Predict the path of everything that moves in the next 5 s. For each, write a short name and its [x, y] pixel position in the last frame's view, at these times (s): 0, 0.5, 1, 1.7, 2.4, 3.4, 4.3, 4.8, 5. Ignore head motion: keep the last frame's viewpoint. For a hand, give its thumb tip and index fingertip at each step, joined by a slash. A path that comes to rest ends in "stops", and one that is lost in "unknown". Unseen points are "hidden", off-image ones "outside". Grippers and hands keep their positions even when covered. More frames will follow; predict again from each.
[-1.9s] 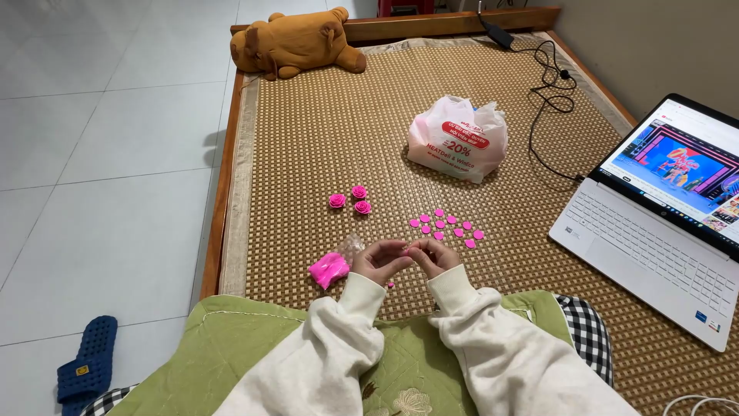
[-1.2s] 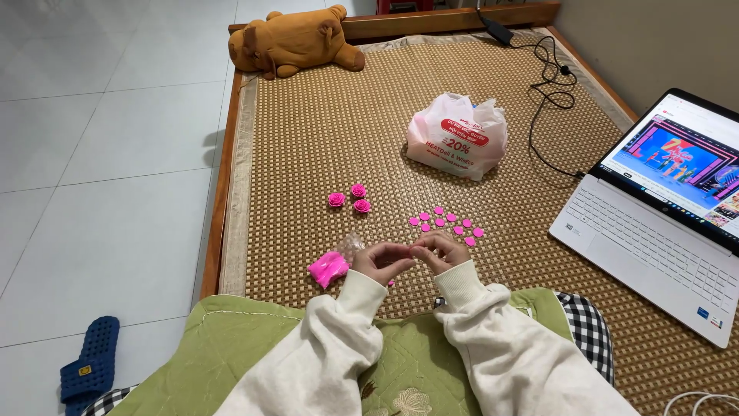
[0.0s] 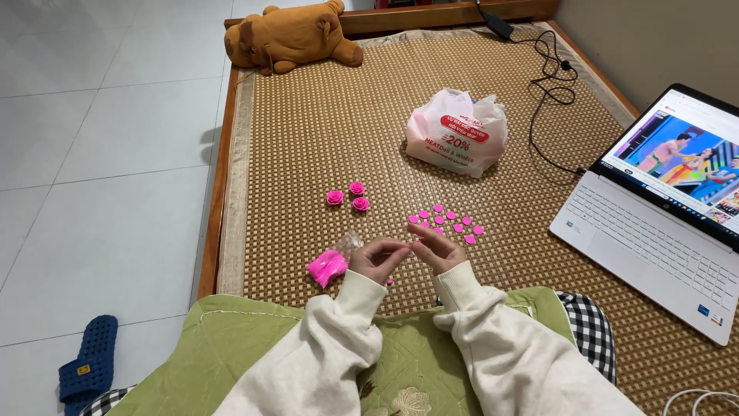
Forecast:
pink clay piece / rosebud: [410, 245] [408, 247] [406, 246] [395, 245] [405, 244] hidden [378, 268] stops
left hand: [409, 252]/[406, 245] [409, 254]/[408, 248] [410, 254]/[409, 248] [398, 249]/[395, 234] [404, 248]/[400, 239] [332, 217]/[377, 210] [330, 224]/[374, 213] [331, 221]/[373, 210] [338, 220]/[375, 210]
right hand: [411, 241]/[412, 222] [409, 250]/[408, 243] [409, 246]/[407, 240] [404, 252]/[407, 235] [407, 248]/[406, 239] [373, 275]/[373, 269] [383, 278]/[378, 269] [384, 266]/[380, 261] [383, 269]/[382, 263]

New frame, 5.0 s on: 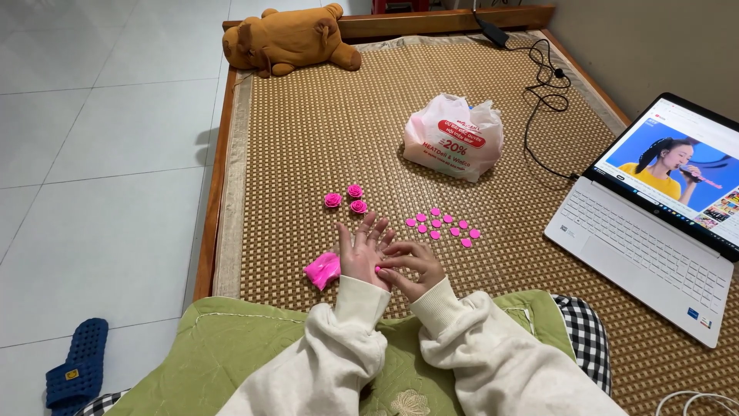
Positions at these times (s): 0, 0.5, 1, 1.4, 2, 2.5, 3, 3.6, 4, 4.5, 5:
pink clay piece / rosebud: [379, 269] [417, 240] [411, 245] [412, 246] [408, 248] [408, 244] [410, 249] stops
left hand: [336, 222]/[373, 213] [422, 249]/[412, 229] [414, 245]/[405, 230] [421, 254]/[412, 241] [411, 256]/[406, 245] [410, 249]/[407, 244] [417, 263]/[411, 251] [409, 261]/[408, 256] [417, 260]/[414, 254] [415, 264]/[412, 256] [411, 259]/[410, 254]
right hand: [380, 272]/[380, 265] [421, 238]/[416, 238] [415, 244]/[413, 240] [417, 241]/[411, 242] [411, 248]/[407, 246] [411, 242]/[408, 235] [413, 244]/[409, 249] [409, 254]/[410, 251] stops

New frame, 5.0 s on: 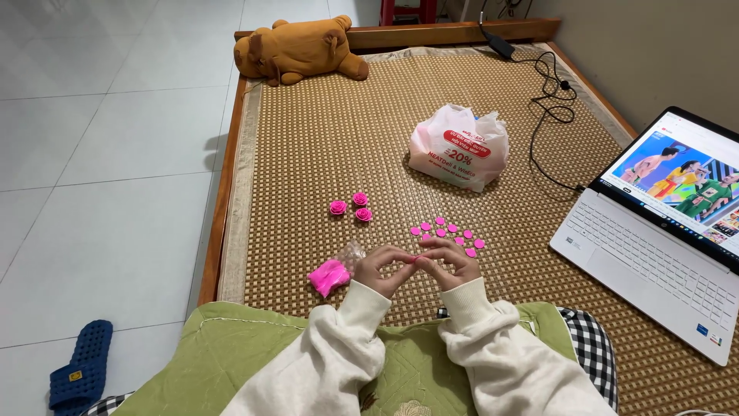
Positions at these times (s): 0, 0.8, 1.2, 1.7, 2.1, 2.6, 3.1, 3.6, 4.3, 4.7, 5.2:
pink clay piece / rosebud: [416, 261] [413, 260] [414, 260] [388, 276] [384, 275] [379, 276] [381, 276] [376, 276] stops
left hand: [417, 266]/[417, 261] [416, 269]/[415, 263] [415, 266]/[413, 261] [358, 231]/[394, 213] [347, 235]/[386, 220] [341, 239]/[381, 223] [343, 238]/[386, 220] [339, 237]/[383, 218] [332, 239]/[381, 216] [321, 243]/[377, 216] [318, 242]/[373, 214]
right hand: [416, 261]/[416, 259] [416, 257]/[417, 257] [415, 257]/[416, 255] [398, 271]/[396, 268] [389, 272]/[391, 268] [385, 284]/[382, 275] [393, 283]/[381, 271] [393, 293]/[376, 278] [390, 293]/[370, 277] [393, 284]/[374, 263] [382, 291]/[362, 280]

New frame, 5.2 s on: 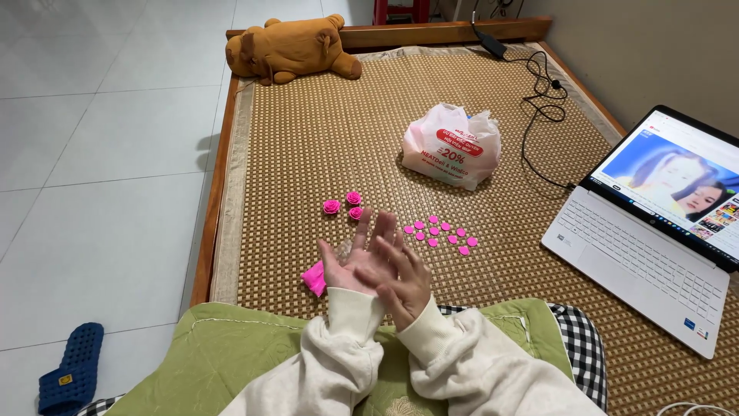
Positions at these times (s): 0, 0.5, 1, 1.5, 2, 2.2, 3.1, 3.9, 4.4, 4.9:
pink clay piece / rosebud: [371, 269] [372, 271] [372, 272] [403, 257] [374, 250] [372, 250] [371, 250] [384, 254] stops
flat pink clay disc: [409, 229] [409, 229] [409, 229] [409, 229] [409, 229] [409, 229] [408, 214] [398, 256] [396, 256] [389, 255]
left hand: [314, 240]/[369, 211] [315, 241]/[367, 210] [326, 233]/[378, 210] [403, 265]/[404, 252] [375, 254]/[372, 248] [372, 255]/[368, 249] [372, 256]/[368, 250] [393, 258]/[384, 247] stops
right hand: [379, 287]/[358, 277] [377, 298]/[354, 280] [376, 287]/[378, 273] [409, 260]/[403, 259] [394, 278]/[395, 268] [411, 263]/[411, 259] [407, 232]/[410, 228] [393, 252]/[395, 242] [389, 255]/[392, 245] [391, 259]/[390, 247]

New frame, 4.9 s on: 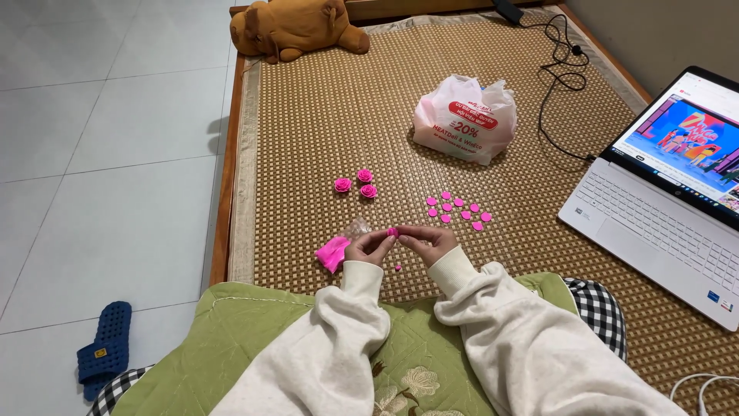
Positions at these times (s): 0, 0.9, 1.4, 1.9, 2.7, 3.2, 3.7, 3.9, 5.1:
pink clay piece / rosebud: [393, 232] [397, 248] [393, 244] [391, 240] [397, 237] [404, 235] [406, 240] [408, 237] [402, 235]
flat pink clay disc: [433, 213] [433, 213] [433, 213] [433, 213] [433, 207] [414, 232] [411, 239] [411, 238] hidden
left hand: [398, 236]/[392, 228] [414, 258]/[396, 232] [404, 247]/[395, 238] [404, 243]/[394, 237] [402, 245]/[395, 233] [410, 244]/[402, 229] [413, 248]/[405, 232] [411, 245]/[407, 234] [408, 241]/[400, 231]
right hand: [399, 238]/[398, 227] [399, 238]/[399, 228] [403, 235]/[399, 237] [432, 226]/[436, 224] [432, 211]/[437, 209] [410, 236]/[416, 231] [409, 240]/[415, 234] [411, 241]/[416, 236] [409, 237]/[408, 239]

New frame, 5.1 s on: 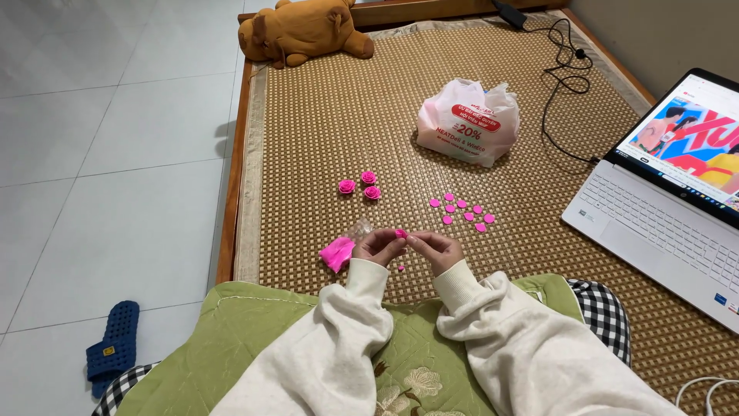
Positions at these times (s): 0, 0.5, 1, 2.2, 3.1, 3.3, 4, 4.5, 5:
flat pink clay disc: [447, 220] [447, 220] [447, 220] [448, 221] [396, 232] [395, 233] hidden hidden hidden
left hand: [406, 239]/[398, 230] [407, 241]/[396, 232] [404, 239]/[394, 233] [396, 240]/[391, 230] [394, 238]/[386, 227] [395, 238]/[388, 227] [399, 241]/[389, 231] [398, 241]/[385, 234] [396, 242]/[383, 235]
right hand: [407, 236]/[407, 237] [416, 232]/[402, 235] [414, 234]/[402, 242] [449, 225]/[452, 223] [400, 235]/[400, 227] [399, 236]/[398, 229] [398, 237]/[396, 235] [402, 237]/[392, 237] [473, 236]/[479, 234]

